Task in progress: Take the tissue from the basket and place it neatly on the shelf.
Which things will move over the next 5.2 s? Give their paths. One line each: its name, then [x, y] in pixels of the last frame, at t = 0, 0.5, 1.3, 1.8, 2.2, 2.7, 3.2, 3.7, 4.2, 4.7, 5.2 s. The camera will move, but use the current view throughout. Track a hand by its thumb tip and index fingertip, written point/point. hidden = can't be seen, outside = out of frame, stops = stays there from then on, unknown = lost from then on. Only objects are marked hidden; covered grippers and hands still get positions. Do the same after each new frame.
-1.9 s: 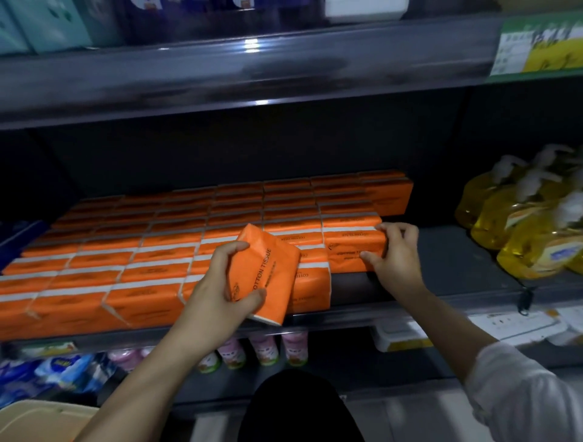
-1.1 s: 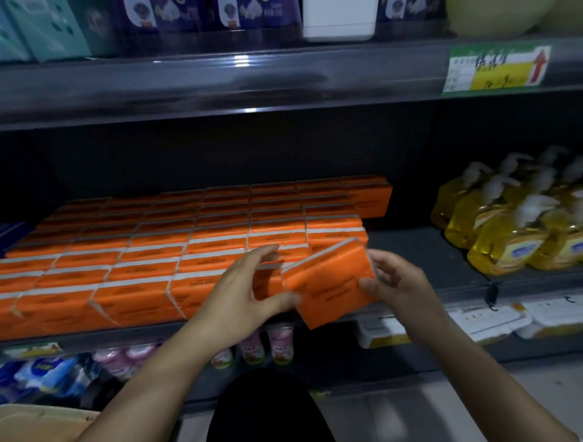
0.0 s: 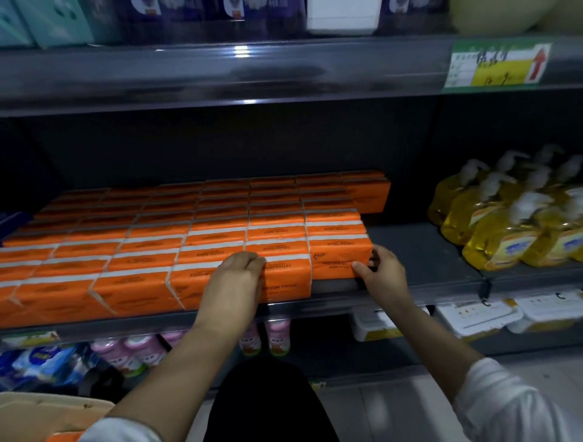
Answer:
orange tissue pack: [341, 257] [344, 241] stops
left hand: [249, 293]/[257, 269] [186, 323]/[189, 313] outside outside outside outside outside outside outside outside outside
right hand: [354, 261]/[360, 247] [319, 269]/[327, 244] [27, 441]/[31, 405] outside/[18, 434] unknown

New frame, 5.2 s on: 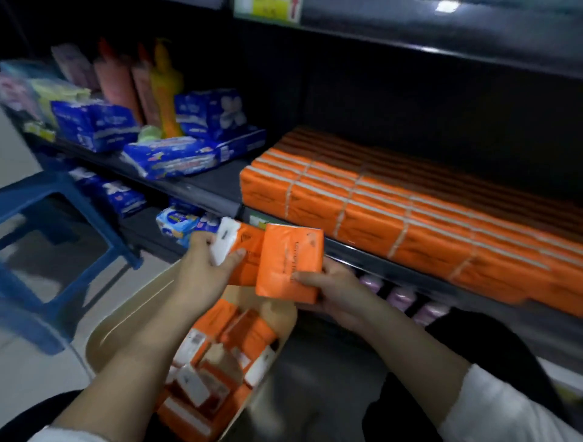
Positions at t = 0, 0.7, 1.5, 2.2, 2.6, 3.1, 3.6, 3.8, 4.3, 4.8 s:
orange tissue pack: [240, 251] [410, 263] [550, 248] outside outside outside outside outside outside hidden
orange tissue pack: [291, 262] [564, 281] [580, 298] outside outside outside outside outside outside hidden
left hand: [240, 248]/[218, 240] [409, 260]/[386, 244] [545, 236]/[507, 226] outside outside outside/[566, 233] [579, 255]/[568, 227] [579, 254]/[566, 229] outside/[576, 224] [343, 238]/[317, 241]
right hand: [291, 275]/[291, 259] [572, 306]/outside outside outside outside outside outside outside outside [433, 287]/[429, 264]

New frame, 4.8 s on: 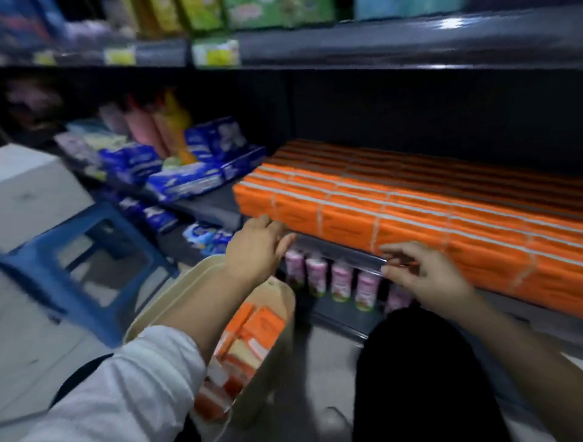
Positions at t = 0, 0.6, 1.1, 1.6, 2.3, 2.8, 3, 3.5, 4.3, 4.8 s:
orange tissue pack: [264, 326] [264, 326] [264, 326] [257, 333] [157, 306] [151, 290] [148, 279] [211, 263] [455, 199] [532, 213]
orange tissue pack: hidden [224, 372] [224, 372] [224, 372] [217, 371] [202, 340] [196, 316] [239, 277] outside outside
left hand: [295, 235]/[283, 241] [184, 292]/[183, 286] [177, 298]/[176, 292] [178, 318]/[176, 309] [158, 310]/[142, 300] [150, 297]/[138, 273] [144, 288]/[146, 270] [232, 289]/[227, 278] [432, 217]/[441, 174] [513, 211]/[503, 195]
right hand: [383, 274]/[375, 253] [245, 294]/[249, 281] unknown

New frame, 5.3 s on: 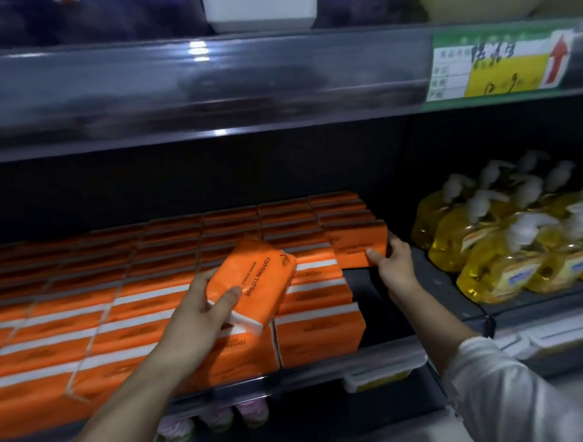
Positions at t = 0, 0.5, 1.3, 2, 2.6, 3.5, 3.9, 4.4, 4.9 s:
orange tissue pack: [252, 284] [251, 286] [394, 237] [357, 260] [364, 294] hidden hidden hidden hidden
left hand: [240, 283]/[235, 268] [239, 280]/[234, 261] [307, 342]/[298, 280] [299, 331]/[299, 281] [139, 432]/[149, 388] outside outside outside outside
right hand: [367, 247]/[379, 229] [373, 245]/[390, 232] [411, 248]/[420, 220] [365, 258]/[350, 236] [242, 340]/[230, 302] outside outside outside outside

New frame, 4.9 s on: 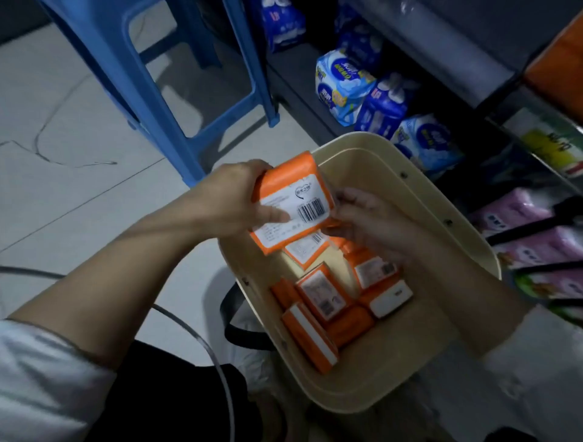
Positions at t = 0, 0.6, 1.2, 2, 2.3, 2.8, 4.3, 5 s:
orange tissue pack: [291, 202] [275, 189] [306, 156] outside hidden hidden hidden hidden
orange tissue pack: [311, 337] [314, 333] [381, 218] outside hidden hidden hidden hidden
left hand: [289, 215]/[278, 172] [282, 202]/[264, 165] [340, 167]/[328, 153] outside unknown
right hand: [327, 212]/[316, 198] [299, 327]/[306, 306] [406, 207]/[395, 200] outside unknown

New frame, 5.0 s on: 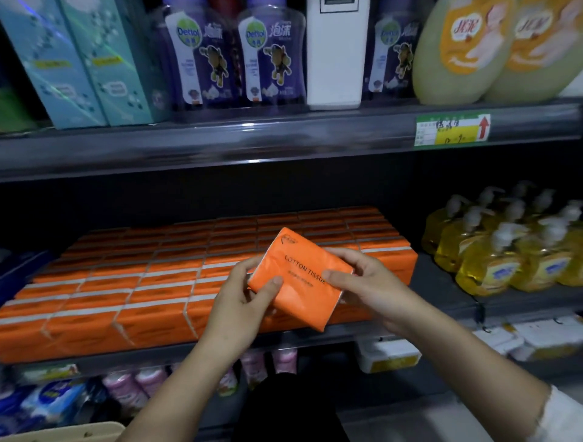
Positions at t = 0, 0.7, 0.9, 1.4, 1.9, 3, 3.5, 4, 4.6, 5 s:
orange tissue pack: [301, 278] [416, 279] [396, 279] [396, 278] [411, 280] hidden hidden hidden hidden hidden
left hand: [278, 277]/[273, 256] [306, 316]/[312, 293] [297, 319]/[308, 293] [296, 325]/[308, 288] [239, 358]/[242, 330] outside outside outside outside outside
right hand: [320, 275]/[315, 253] [428, 286]/[422, 263] [410, 284]/[401, 263] [413, 279]/[405, 248] [334, 280]/[329, 249] outside outside outside outside outside

